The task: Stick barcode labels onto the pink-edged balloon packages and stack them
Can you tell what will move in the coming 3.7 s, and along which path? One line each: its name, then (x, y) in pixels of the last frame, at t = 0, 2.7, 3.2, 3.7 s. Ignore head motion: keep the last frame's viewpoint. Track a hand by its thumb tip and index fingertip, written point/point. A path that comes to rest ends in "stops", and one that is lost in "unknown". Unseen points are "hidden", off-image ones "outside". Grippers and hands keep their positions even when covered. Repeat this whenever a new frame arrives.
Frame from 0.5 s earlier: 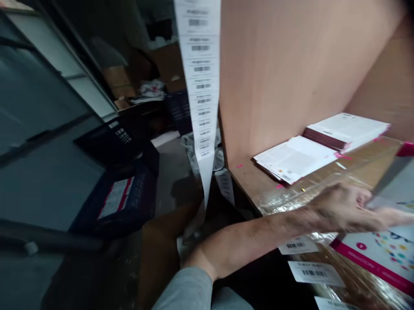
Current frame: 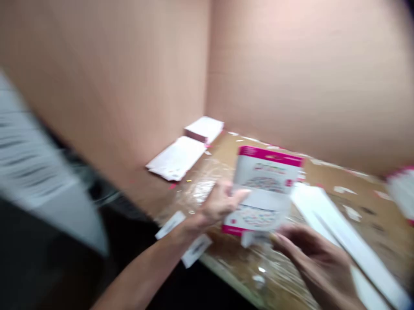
pink-edged balloon package bundle: (205, 127) (205, 127) (205, 127) (202, 118)

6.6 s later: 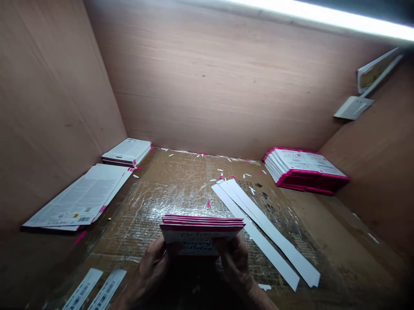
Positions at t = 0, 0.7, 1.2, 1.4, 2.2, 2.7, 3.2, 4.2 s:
pink-edged balloon package bundle: (201, 236) (181, 218) (172, 215) (172, 218) (181, 218) (184, 210) (192, 210) (208, 219)
white paper strip: (275, 228) (275, 228) (247, 188) (262, 203) (175, 214) (189, 210) (201, 208) (210, 217)
left hand: (180, 242)/(187, 236) (173, 229)/(171, 218) (167, 213)/(159, 212) (169, 212)/(166, 211) (174, 213)/(175, 216) (170, 211)/(172, 207) (178, 211)/(179, 208) (166, 217)/(193, 214)
right hand: (216, 237)/(215, 234) (241, 192)/(238, 196) (248, 189)/(247, 191) (254, 182)/(250, 183) (188, 209)/(197, 216) (208, 211)/(209, 208) (216, 208)/(213, 205) (217, 219)/(212, 215)

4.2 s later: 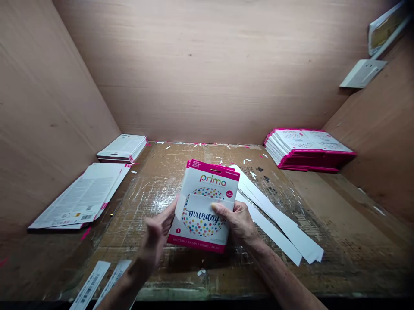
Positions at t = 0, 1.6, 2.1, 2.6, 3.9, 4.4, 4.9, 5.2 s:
pink-edged balloon package bundle: (204, 207) (107, 197) (172, 205) (181, 204) (308, 139) (297, 140) hidden hidden
white paper strip: (203, 205) (96, 208) (162, 207) (178, 201) hidden hidden hidden hidden
white barcode label: hidden (124, 304) (179, 205) (182, 201) hidden hidden hidden hidden
left hand: (156, 208)/(189, 203) (82, 209)/(94, 211) (157, 208)/(162, 212) (173, 205)/(174, 209) unknown
right hand: (214, 206)/(210, 202) (151, 257)/(153, 257) (186, 209)/(194, 215) (190, 200)/(198, 207) (331, 141)/(327, 146) (316, 140)/(323, 140) (198, 156)/(198, 150) (121, 163)/(122, 158)

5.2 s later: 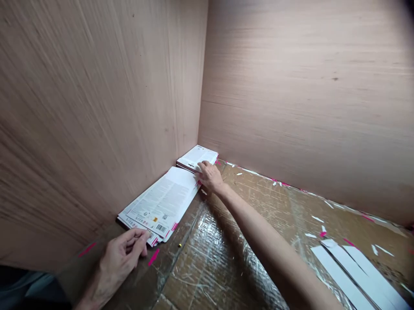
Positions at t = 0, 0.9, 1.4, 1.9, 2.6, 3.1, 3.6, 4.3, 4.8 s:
pink-edged balloon package bundle: (197, 157) (204, 148) (227, 243) (231, 258) (244, 238) outside outside (288, 309) outside
single pink-edged balloon package: hidden hidden (197, 159) (198, 159) (319, 246) hidden hidden hidden hidden
left hand: (155, 233)/(151, 242) (147, 230)/(146, 236) (211, 250)/(208, 246) (213, 260)/(213, 256) (238, 252)/(226, 235) outside unknown
right hand: (198, 174)/(199, 169) (213, 156)/(211, 155) (238, 175)/(220, 175) (207, 177)/(200, 173) (324, 224)/(308, 227) outside outside/(405, 294) outside/(409, 279) outside

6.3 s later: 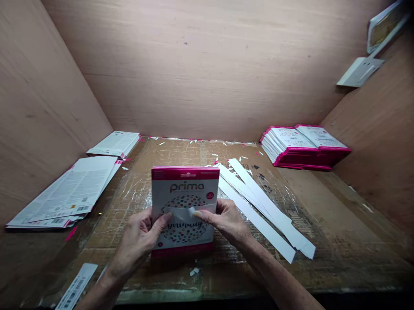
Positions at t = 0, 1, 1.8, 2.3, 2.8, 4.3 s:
pink-edged balloon package bundle: (184, 213) (201, 208) (197, 204) (197, 208) (182, 216) (151, 211)
white paper strip: (184, 214) (200, 210) (199, 207) (197, 210) (151, 224) (119, 235)
left hand: (175, 214)/(175, 214) (177, 196)/(183, 193) (183, 196)/(184, 194) (193, 205)/(191, 200) (166, 212)/(180, 210) (134, 211)/(134, 215)
right hand: (196, 214)/(195, 210) (210, 208)/(206, 203) (205, 205)/(200, 203) (206, 208)/(201, 204) (191, 215)/(188, 209) (184, 225)/(173, 221)

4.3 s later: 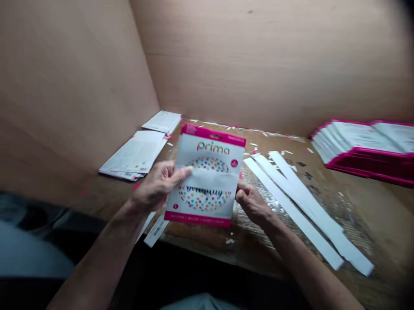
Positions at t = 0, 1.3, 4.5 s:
white barcode label: (156, 231) (219, 175) hidden
left hand: (196, 172)/(190, 178) (208, 172)/(204, 179) (166, 182)/(170, 170)
right hand: (233, 195)/(216, 193) (227, 174)/(231, 179) (226, 140)/(223, 135)

